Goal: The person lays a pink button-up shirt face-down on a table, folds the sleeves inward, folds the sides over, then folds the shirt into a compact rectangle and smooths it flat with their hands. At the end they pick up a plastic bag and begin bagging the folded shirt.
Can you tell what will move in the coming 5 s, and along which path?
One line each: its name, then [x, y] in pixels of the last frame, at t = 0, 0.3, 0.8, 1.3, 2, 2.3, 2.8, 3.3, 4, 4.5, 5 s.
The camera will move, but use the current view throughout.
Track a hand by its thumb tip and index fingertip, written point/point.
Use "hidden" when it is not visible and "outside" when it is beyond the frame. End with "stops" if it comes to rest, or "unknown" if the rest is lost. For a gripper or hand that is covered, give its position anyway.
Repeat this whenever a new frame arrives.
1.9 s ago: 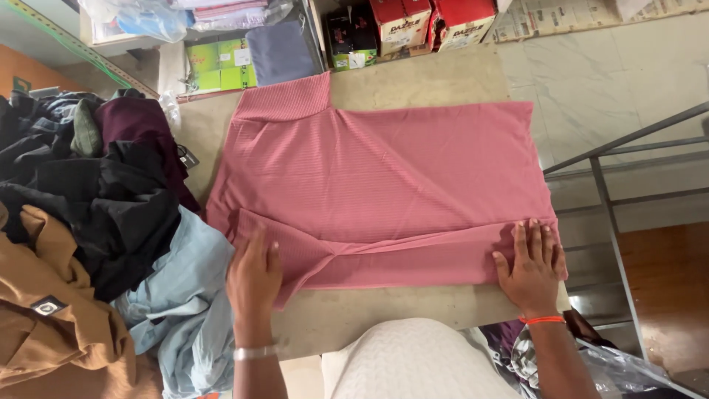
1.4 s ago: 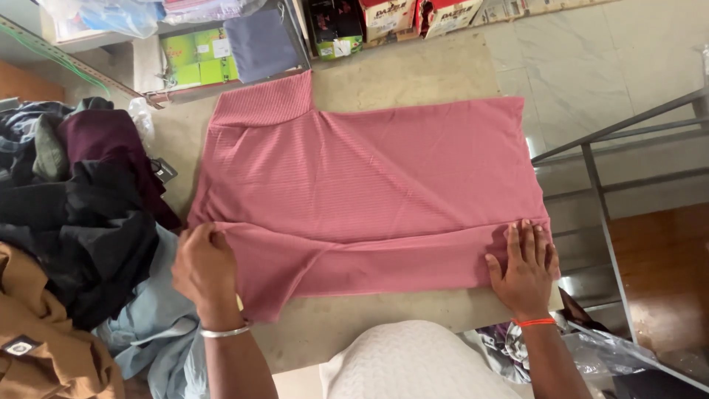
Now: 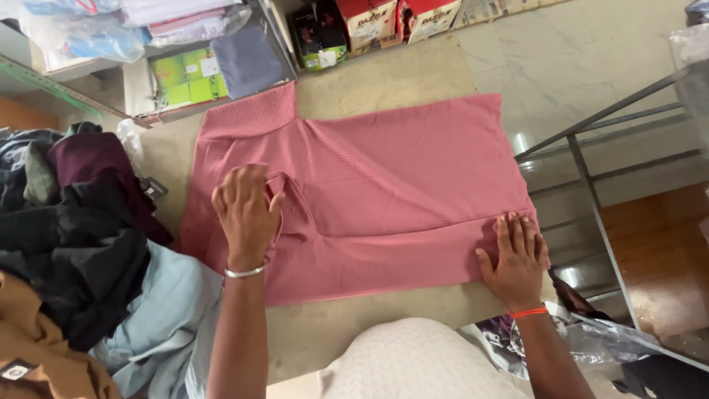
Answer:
pink button-up shirt: [357, 203] [357, 206] [353, 199] [358, 202] [357, 216] [361, 218] [359, 218] [358, 219] [370, 222] [372, 227] [376, 232]
left hand: [284, 193]/[262, 170] [254, 233]/[251, 213] [252, 230]/[254, 217] [280, 218]/[245, 195] [261, 262]/[216, 254] [235, 268]/[202, 260] [278, 343]/[255, 295] [240, 324]/[239, 307] [246, 335]/[250, 309] [190, 342]/[198, 317] [235, 355]/[242, 334]
right hand: [479, 249]/[502, 216] [482, 250]/[503, 216] [482, 248]/[505, 215] [480, 247]/[501, 214] [528, 241]/[532, 234] [542, 248]/[548, 238] [542, 257]/[561, 232] [546, 261]/[546, 252] [564, 273]/[554, 249] [586, 265]/[579, 255] [601, 267]/[590, 247]

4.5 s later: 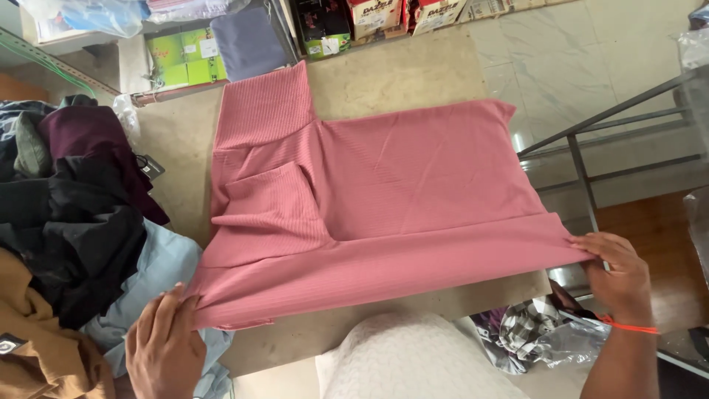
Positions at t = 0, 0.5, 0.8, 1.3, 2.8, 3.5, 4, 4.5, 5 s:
pink button-up shirt: [371, 211] [374, 217] [370, 193] [362, 199] [361, 199] [351, 196] [350, 207] [356, 214] [355, 215]
left hand: [182, 321]/[191, 295] [228, 336]/[236, 315] [202, 250]/[207, 253] [222, 219]/[227, 215] [289, 220]/[255, 196] [270, 226]/[231, 205] [270, 246]/[259, 223] [241, 262]/[217, 249] [265, 257]/[258, 244]
right hand: [581, 254]/[575, 244] [595, 257]/[586, 237] [578, 189]/[576, 192] [530, 182]/[523, 170] [455, 215]/[481, 184] [441, 208]/[461, 174] [443, 215]/[464, 180] [457, 235]/[478, 199] [457, 232]/[479, 198]

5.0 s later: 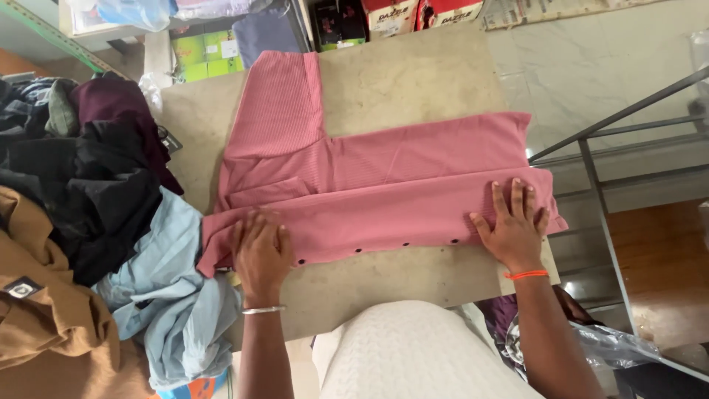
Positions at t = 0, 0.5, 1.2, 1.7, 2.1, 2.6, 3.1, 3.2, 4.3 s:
pink button-up shirt: [371, 193] [371, 190] [372, 189] [373, 190] [371, 189] [373, 188] [375, 189] [375, 189] [388, 187]
left hand: [283, 227]/[276, 214] [284, 228]/[256, 205] [285, 227]/[256, 202] [284, 228]/[257, 203] [292, 220]/[256, 191] [309, 214]/[284, 189] [310, 215]/[285, 190] [310, 215]/[284, 189] [326, 181]/[305, 144]
right hand: [472, 217]/[496, 184] [471, 215]/[494, 183] [471, 217]/[495, 184] [472, 219]/[495, 185] [472, 219]/[495, 185] [472, 219]/[495, 186] [472, 218]/[496, 185] [473, 219]/[496, 186] [474, 247]/[508, 222]

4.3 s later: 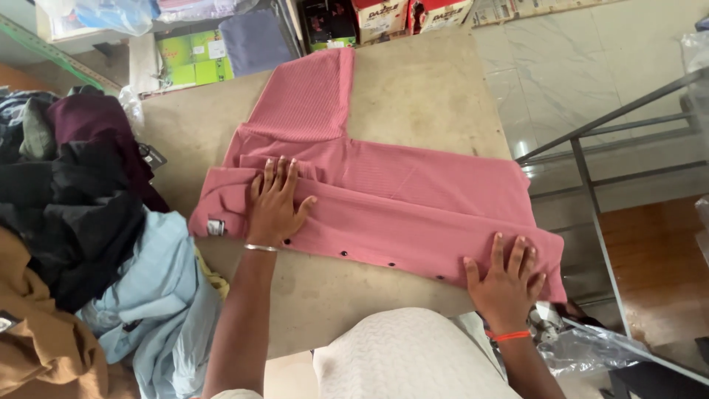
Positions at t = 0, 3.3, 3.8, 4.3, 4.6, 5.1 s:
pink button-up shirt: [379, 202] [363, 186] [365, 189] [373, 205] [376, 204] [383, 196]
right hand: [467, 261]/[500, 235] [428, 254]/[433, 220] [429, 259]/[435, 223] [443, 280]/[449, 251] [478, 199]/[499, 170] [505, 234]/[513, 235]

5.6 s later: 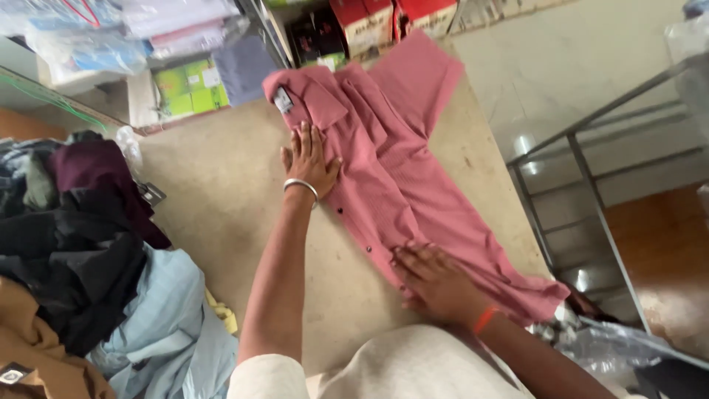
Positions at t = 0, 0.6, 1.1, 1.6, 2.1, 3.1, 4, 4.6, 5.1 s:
pink button-up shirt: [393, 194] [378, 170] [365, 184] [373, 201] [378, 200] [345, 238] [378, 242] [402, 238] [361, 200]
left hand: [340, 162]/[311, 128] [341, 243]/[311, 218] [349, 304]/[321, 281] [367, 305]/[345, 308] [361, 316]/[358, 295] [285, 370]/[281, 352] [289, 328]/[275, 337] [286, 279]/[266, 282] [250, 214]/[215, 184]
right hand: [402, 302]/[398, 259] [348, 252]/[344, 212] [335, 284]/[339, 242] [431, 205]/[453, 177] [457, 245]/[465, 241] [425, 205]/[430, 169] [434, 217]/[439, 192] [432, 229]/[443, 195] [393, 190]/[411, 160]

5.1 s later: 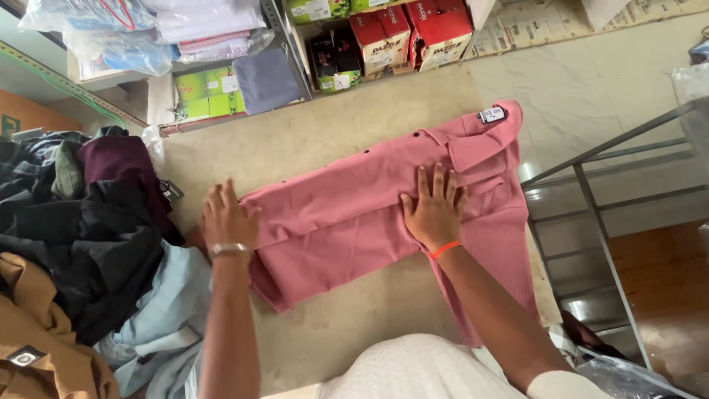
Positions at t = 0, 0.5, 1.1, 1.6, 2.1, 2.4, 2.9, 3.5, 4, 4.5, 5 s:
pink button-up shirt: [371, 205] [361, 208] [365, 212] [362, 207] [361, 211] [357, 211] [361, 213] [352, 214] [346, 211] [354, 213] [352, 225]
left hand: [260, 214]/[228, 183] [306, 312]/[290, 285] [232, 348]/[236, 331] [299, 246]/[247, 215] [262, 241]/[246, 214] [272, 256]/[260, 228] [254, 256]/[239, 233] [309, 272]/[280, 246] [320, 296]/[285, 261] [281, 310]/[281, 288] [276, 330]/[247, 309]
right hand: [403, 197]/[422, 168] [431, 190]/[433, 151] [486, 166]/[476, 150] [437, 182]/[453, 132] [437, 168]/[448, 126] [437, 155]/[448, 112] [448, 145]/[461, 109] [510, 286]/[565, 255] [491, 320]/[538, 268] [538, 294]/[536, 284] [488, 289]/[520, 241]

